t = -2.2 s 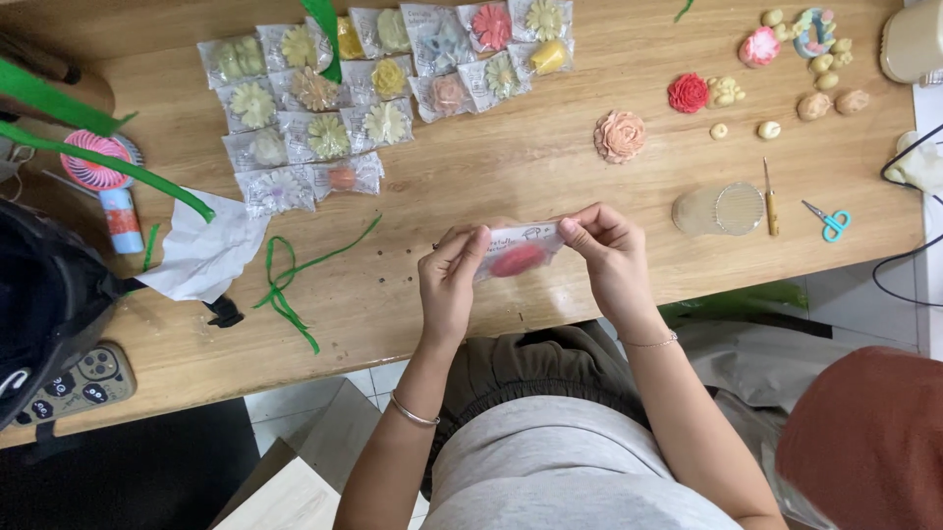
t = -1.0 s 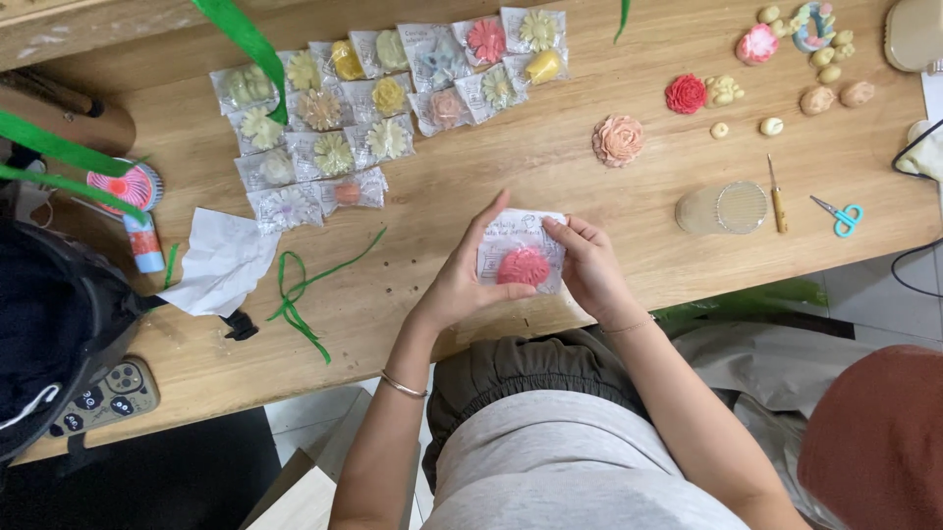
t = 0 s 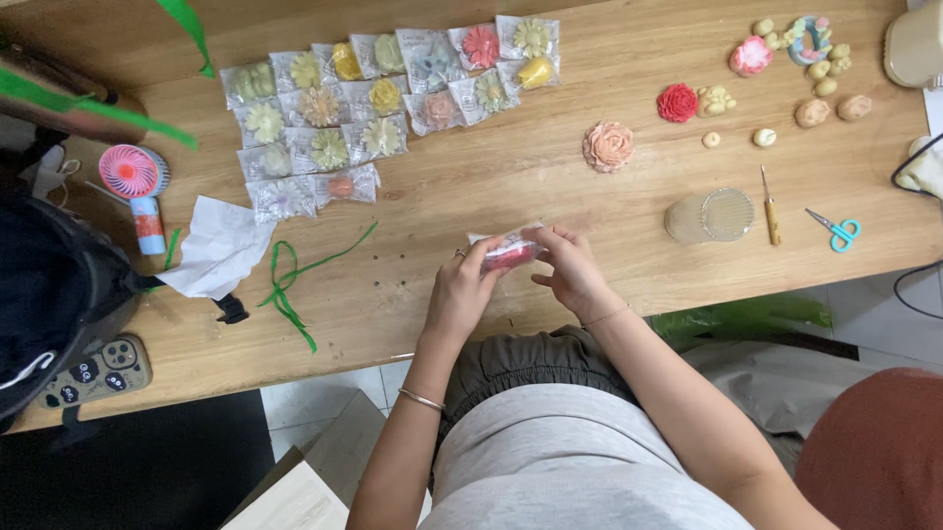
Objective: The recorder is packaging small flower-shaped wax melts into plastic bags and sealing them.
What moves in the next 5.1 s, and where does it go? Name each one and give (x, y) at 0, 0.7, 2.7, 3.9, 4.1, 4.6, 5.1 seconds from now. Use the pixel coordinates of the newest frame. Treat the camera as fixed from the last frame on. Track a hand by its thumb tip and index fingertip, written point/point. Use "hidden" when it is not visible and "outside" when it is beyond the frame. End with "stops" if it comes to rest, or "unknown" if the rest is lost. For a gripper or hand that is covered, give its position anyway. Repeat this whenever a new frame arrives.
bagged pink flower wax melt: (508, 252) (469, 237) (427, 147) (397, 168) stops
left hand: (508, 271)/(500, 239) (465, 245)/(448, 235) (440, 187)/(418, 159) outside outside outside unknown
right hand: (535, 232)/(527, 236) (532, 232)/(534, 224) outside outside outside outside unknown

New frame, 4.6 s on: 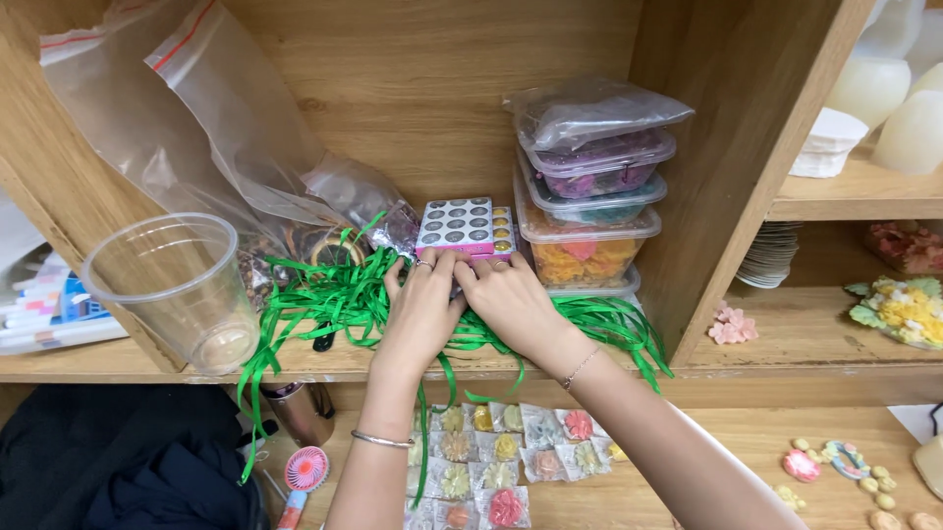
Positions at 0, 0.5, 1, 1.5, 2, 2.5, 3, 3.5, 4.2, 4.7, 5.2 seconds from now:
printed plastic bag: hidden (472, 268) (498, 280) (583, 275) (661, 299) (674, 318) (707, 437) outside outside outside outside
stack of printed plastic bags: (458, 290) (462, 279) (484, 269) (488, 287) (486, 293) (514, 265) (565, 302) (565, 302) hidden hidden hidden
stack of pink boxes: (461, 228) (461, 228) (461, 228) (461, 228) (461, 228) (472, 220) (524, 259) (524, 259) hidden hidden hidden
left hand: (463, 296)/(460, 263) (473, 283)/(442, 211) (500, 295)/(485, 230) (446, 282)/(466, 279) (453, 314)/(489, 271) (527, 297)/(500, 261) (573, 335)/(565, 324) outside outside outside outside
right hand: (476, 288)/(469, 269) (501, 284)/(501, 272) (524, 288)/(542, 281) (618, 310)/(633, 311) (709, 337)/(743, 343) (723, 356)/(749, 372) (765, 480)/(760, 448) outside outside outside outside

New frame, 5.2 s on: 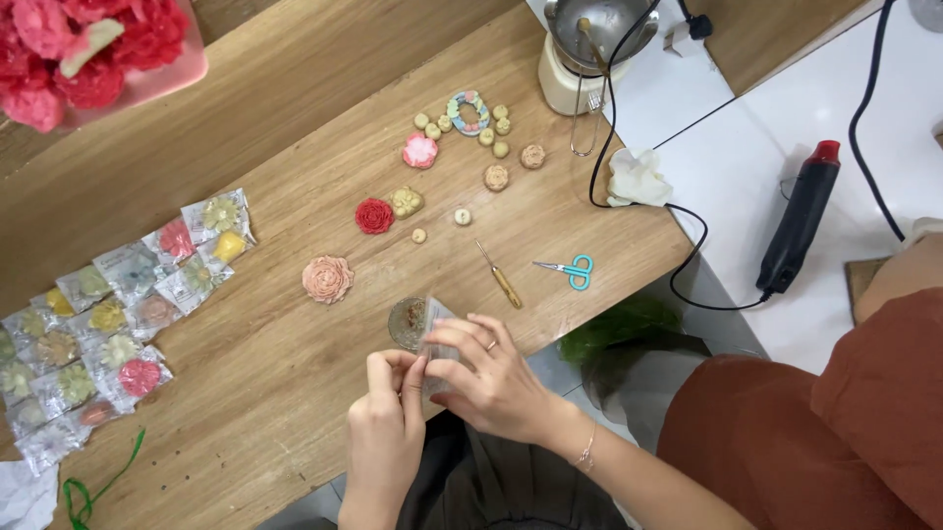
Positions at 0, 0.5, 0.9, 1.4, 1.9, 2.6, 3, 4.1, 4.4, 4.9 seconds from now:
printed plastic bag: (439, 342) (435, 384) (364, 415) (346, 455) (349, 475) (373, 443) (385, 457) (353, 467) (321, 455) (305, 459)
pale yellow bear-shaped wax melt: (407, 202) (407, 202) (407, 202) (407, 202) (407, 202) (407, 202) (383, 220) (365, 290) (342, 307) (359, 327)
left hand: (418, 364)/(409, 364) (409, 393)/(405, 388) (341, 446)/(342, 443) outside/(308, 421) outside/(375, 415) (410, 463)/(358, 402) (419, 470)/(365, 420) (368, 498)/(353, 430) (329, 490)/(317, 423) (311, 495)/(299, 434)
right hand: (438, 398)/(429, 361) (430, 422)/(436, 406) (375, 471)/(360, 439) (320, 505)/(328, 488) outside/(346, 515) (395, 232)/(388, 197) (393, 236)/(380, 203) (413, 294)/(378, 247) (385, 296)/(364, 264) (404, 304)/(358, 279)

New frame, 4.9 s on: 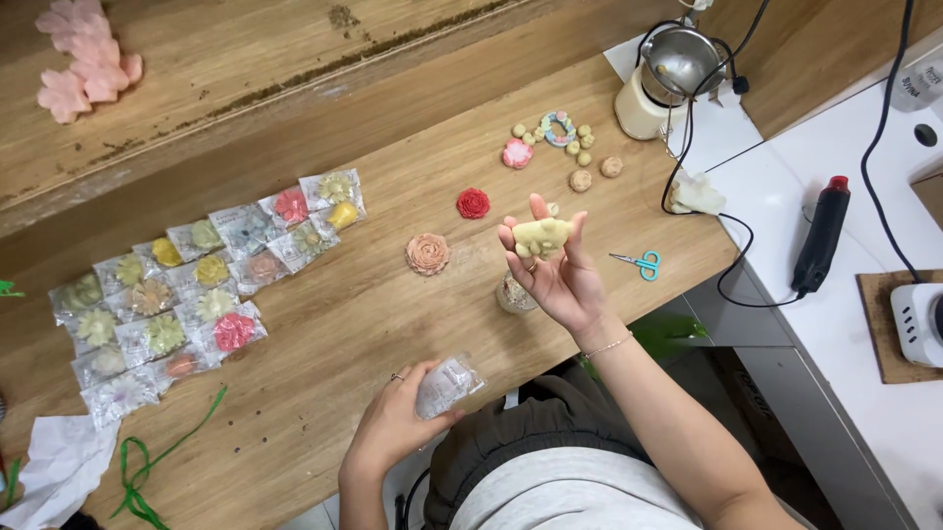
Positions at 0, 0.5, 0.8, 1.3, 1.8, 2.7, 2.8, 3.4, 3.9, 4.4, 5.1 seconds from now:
printed plastic bag: (448, 386) (448, 380) (461, 370) (510, 348) (525, 348) (546, 324) (543, 325) (513, 346) (485, 364) (458, 375) (448, 371)
pale yellow bear-shaped wax melt: (541, 237) (518, 233) (544, 226) (559, 222) (550, 201) (568, 174) (569, 175) (563, 196) (559, 231) (529, 244) (538, 253)
left hand: (461, 416)/(436, 364) (462, 409)/(435, 359) (474, 399)/(446, 351) (522, 374)/(489, 325) (546, 367)/(500, 328) (564, 341)/(516, 314) (562, 341)/(515, 316) (533, 365)/(490, 335) (498, 385)/(463, 349) (470, 399)/(440, 359) (456, 393)/(428, 354)
right hand: (585, 215)/(537, 197) (557, 210)/(511, 214) (584, 213)/(538, 211) (576, 218)/(536, 217) (543, 201)/(507, 219) (544, 186)/(510, 204) (544, 189)/(513, 207) (554, 201)/(515, 214) (570, 224)/(523, 210) (536, 268)/(518, 217) (530, 290)/(544, 250)

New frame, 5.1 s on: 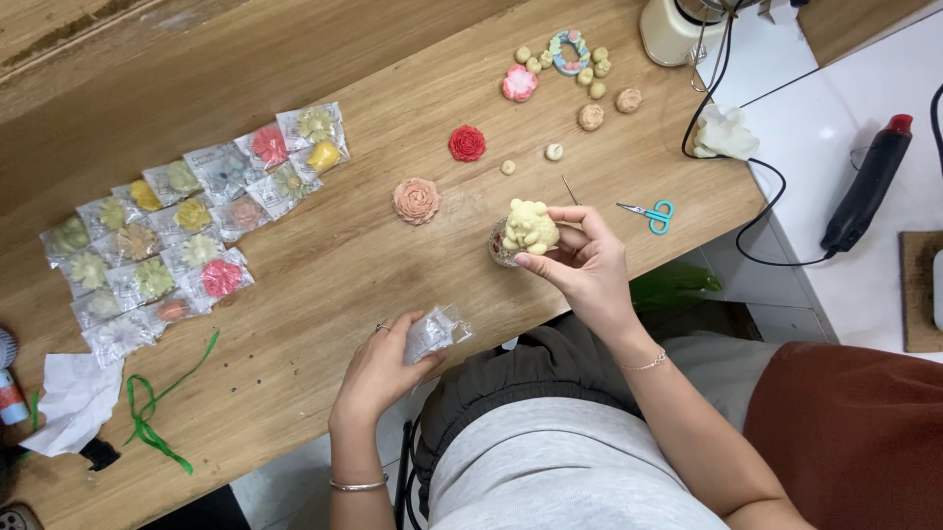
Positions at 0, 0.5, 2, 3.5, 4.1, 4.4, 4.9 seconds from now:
printed plastic bag: (436, 333) (466, 326) (510, 318) (524, 267) (521, 258) (532, 263) (510, 262)
pale yellow bear-shaped wax melt: (529, 227) (552, 207) (565, 187) (569, 173) (549, 221) (528, 240) (531, 237)
left hand: (443, 356)/(418, 315) (472, 351)/(445, 309) (524, 337)/(484, 307) (554, 294)/(489, 223) (526, 299)/(484, 216) (533, 294)/(497, 214) (486, 270)/(471, 256)
right hand: (524, 258)/(542, 215) (561, 234)/(563, 217) (593, 194)/(567, 157) (590, 180)/(584, 161) (573, 215)/(561, 203) (558, 237)/(544, 223) (560, 240)/(550, 217)

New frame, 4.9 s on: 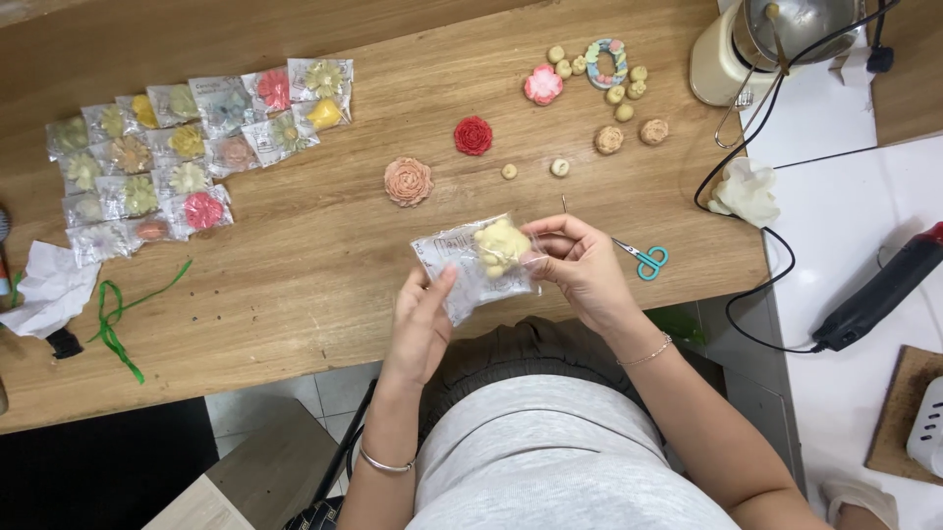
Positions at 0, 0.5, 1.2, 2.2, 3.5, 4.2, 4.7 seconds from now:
printed plastic bag: (471, 265) (461, 266) (432, 276) (403, 296) (481, 278) (504, 284) (441, 272)
pale yellow bear-shaped wax melt: (500, 246) (463, 263) (410, 288) (411, 312) (482, 282) (517, 300) (450, 288)
left hand: (441, 267)/(439, 247) (453, 271)/(460, 255) (432, 303)/(422, 271) (377, 294)/(402, 287) (440, 279)/(454, 272) (498, 338)/(413, 244) (454, 315)/(433, 262)
right hand: (527, 257)/(525, 230) (511, 277)/(487, 253) (457, 306)/(449, 281) (417, 257)/(423, 247) (534, 271)/(541, 198) (537, 248)/(534, 249) (477, 254)/(466, 248)

